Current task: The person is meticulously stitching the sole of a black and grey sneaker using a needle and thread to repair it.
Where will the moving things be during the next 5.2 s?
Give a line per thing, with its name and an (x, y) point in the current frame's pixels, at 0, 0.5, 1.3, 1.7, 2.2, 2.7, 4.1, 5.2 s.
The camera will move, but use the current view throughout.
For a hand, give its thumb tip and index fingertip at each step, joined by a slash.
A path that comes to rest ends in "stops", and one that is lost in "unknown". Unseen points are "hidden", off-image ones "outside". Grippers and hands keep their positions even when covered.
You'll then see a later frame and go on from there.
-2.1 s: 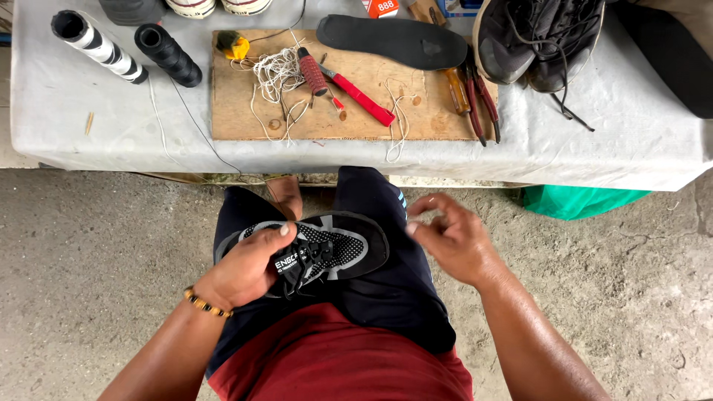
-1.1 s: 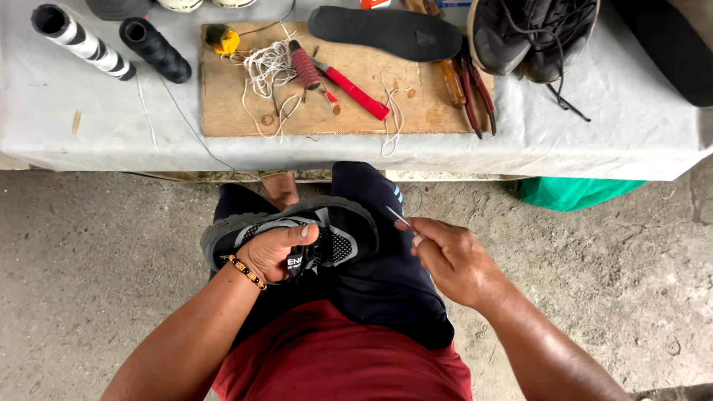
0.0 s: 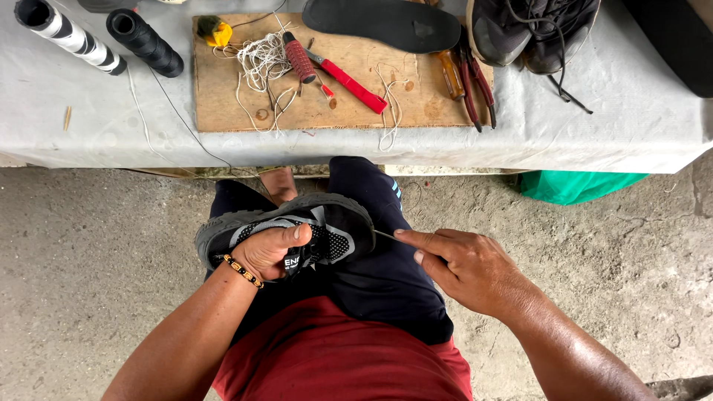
black and grey sneaker: (299, 236) (293, 232) (300, 233) (305, 226) (303, 228) (305, 228) (309, 225) (296, 230)
wooden-handled stitching awl: (410, 243) (407, 242) (409, 223) (421, 213) (422, 213) (424, 216) stops
left hand: (307, 235)/(332, 233) (317, 250)/(338, 239) (313, 224)/(336, 228) (253, 234)/(252, 227) (227, 241)/(225, 229) (253, 234)/(256, 228) (254, 245)/(252, 240) (222, 303)/(231, 292)
right hand: (421, 249)/(398, 231) (424, 252)/(393, 234) (412, 223)/(383, 219) (416, 214)/(395, 206) (422, 220)/(397, 212) (420, 218)/(399, 209) (414, 217)/(400, 212) (419, 226)/(404, 216)

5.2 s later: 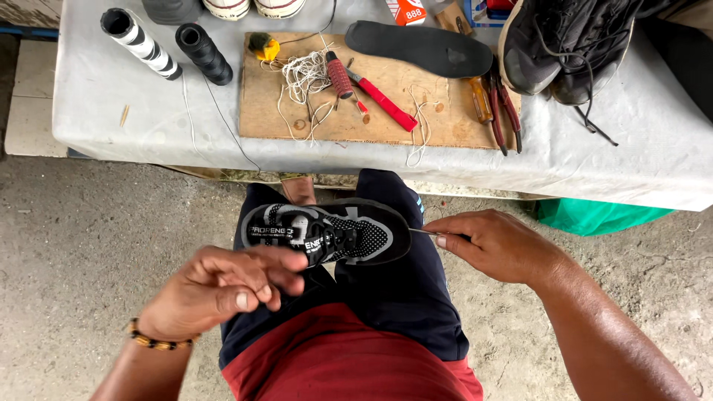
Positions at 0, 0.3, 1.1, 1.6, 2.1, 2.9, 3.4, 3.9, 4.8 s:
black and grey sneaker: (326, 234) (326, 234) (326, 234) (326, 234) (326, 234) (328, 238) (333, 251) (329, 249) (321, 244)
wooden-handled stitching awl: (443, 235) (445, 235) (443, 236) (441, 235) (443, 235) (442, 235) (437, 237) (428, 236) (417, 247)
left hand: (256, 297)/(266, 287) (204, 254)/(214, 239) (264, 293)/(275, 285) (232, 296)/(244, 283) (261, 250)/(269, 243) (327, 234)/(316, 241) (355, 253)/(336, 258) (349, 260)/(346, 260) (332, 254)/(345, 239)
right hand: (440, 241)/(425, 231) (441, 242)/(426, 232) (441, 243)/(424, 232) (437, 243)/(422, 233) (436, 235)/(422, 228) (439, 233)/(421, 229) (433, 237)/(418, 232) (429, 234)/(418, 233) (406, 243)/(412, 248)

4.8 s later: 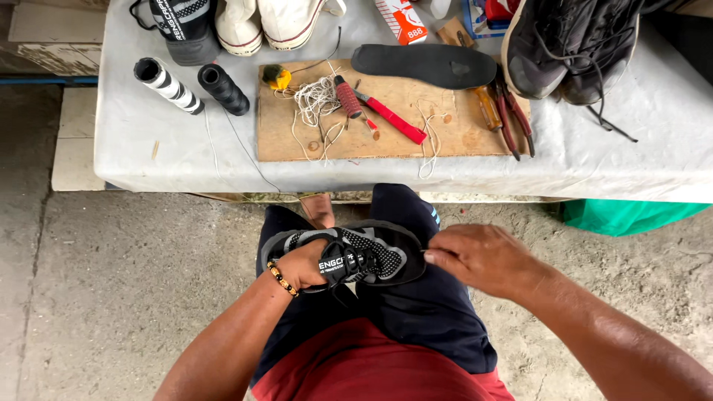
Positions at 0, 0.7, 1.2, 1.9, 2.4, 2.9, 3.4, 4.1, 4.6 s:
black and grey sneaker: (343, 256) (337, 253) (337, 250) (337, 249) (338, 252) (339, 253) (342, 252) (341, 253) (352, 218)
wooden-handled stitching awl: (437, 254) (439, 259) (462, 276) (469, 264) (440, 244) (440, 243) (450, 241) (473, 261) (582, 224)
black stitching thread: hidden hidden (424, 246) (427, 233) (444, 220) (446, 221) (427, 237) (438, 236) (511, 176)
left hand: (354, 265)/(366, 250) (355, 252)/(357, 239) (352, 244)/(348, 241) (362, 245)/(355, 244) (336, 251)/(336, 264) (266, 257)/(273, 241) (303, 267)/(289, 256) (298, 277)/(289, 255) (294, 269)/(287, 276)
right hand: (426, 251)/(432, 255) (431, 252)/(437, 269) (455, 275)/(458, 298) (454, 232)/(440, 234) (407, 251)/(425, 248) (415, 244)/(424, 240) (448, 238)/(436, 235) (466, 245)/(447, 250) (609, 200)/(611, 146)

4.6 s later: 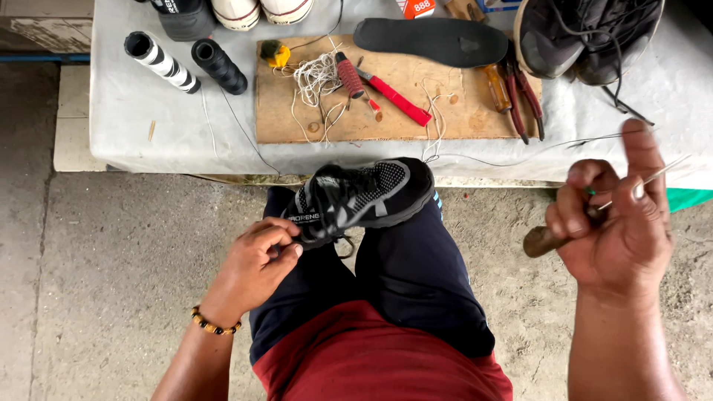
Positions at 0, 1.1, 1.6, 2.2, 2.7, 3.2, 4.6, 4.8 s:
black and grey sneaker: (356, 200) (354, 239) (356, 240) (357, 240) (355, 239) (352, 242) (345, 245) (343, 247)
wooden-handled stitching awl: (596, 209) (477, 225) (491, 253) (447, 228) (466, 222) (454, 239) (446, 254) (445, 255)
left hand: (297, 251)/(290, 258) (260, 243)/(259, 254) (316, 249)/(313, 228) (298, 242)/(278, 260) (273, 244)/(272, 231) (330, 226)/(337, 231) (349, 235)/(359, 228) (347, 231)/(364, 230)
right hand: (628, 184)/(633, 126) (453, 218)/(446, 216) (509, 213)/(491, 244) (416, 233)/(440, 236) (438, 225)/(445, 221) (427, 244)/(424, 216) (454, 260)/(430, 239) (454, 260)/(430, 239)

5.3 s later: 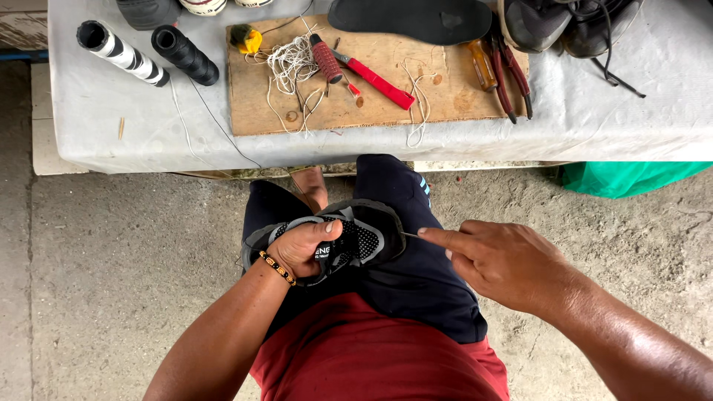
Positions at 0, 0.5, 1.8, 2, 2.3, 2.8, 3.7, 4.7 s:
wooden-handled stitching awl: (435, 242) (424, 237) (458, 215) (456, 215) (456, 217) (464, 213) (461, 217) (458, 218)
left hand: (337, 230)/(362, 229) (348, 245)/(369, 231) (266, 242)/(271, 231) (269, 299)/(282, 296) (306, 242)/(314, 235) (230, 263)/(239, 252) (297, 243)/(298, 238) (266, 275)/(273, 271)
right hand: (452, 248)/(424, 232) (437, 242)/(405, 229) (462, 224)/(438, 211) (460, 224)/(437, 210) (458, 226)/(437, 213) (467, 221)/(446, 212) (464, 225)/(443, 215) (461, 227)/(444, 215)

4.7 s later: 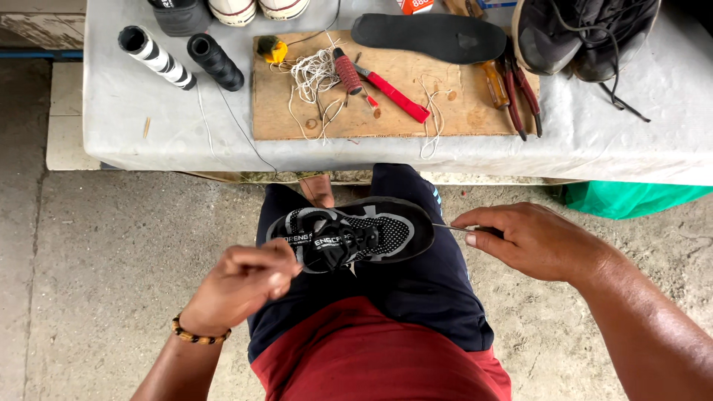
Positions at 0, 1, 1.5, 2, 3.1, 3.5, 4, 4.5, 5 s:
wooden-handled stitching awl: (468, 229) (463, 231) (461, 229) (456, 231) (453, 222) (436, 235) (484, 221) (444, 227) (444, 227)
left hand: (283, 276)/(291, 271) (343, 236)/(342, 246) (361, 241)/(372, 238) (369, 241)/(379, 238) (369, 229)/(390, 242) (358, 220)/(387, 239) (362, 238)/(386, 239) (300, 262)/(309, 245) (215, 276)/(219, 263)
right hand: (471, 239)/(454, 227) (467, 241)/(446, 228) (468, 237)/(447, 226) (458, 235)/(448, 228) (438, 220)/(439, 232) (437, 234)/(426, 234) (431, 242)/(430, 237) (444, 232)/(439, 229) (444, 232)/(452, 237)

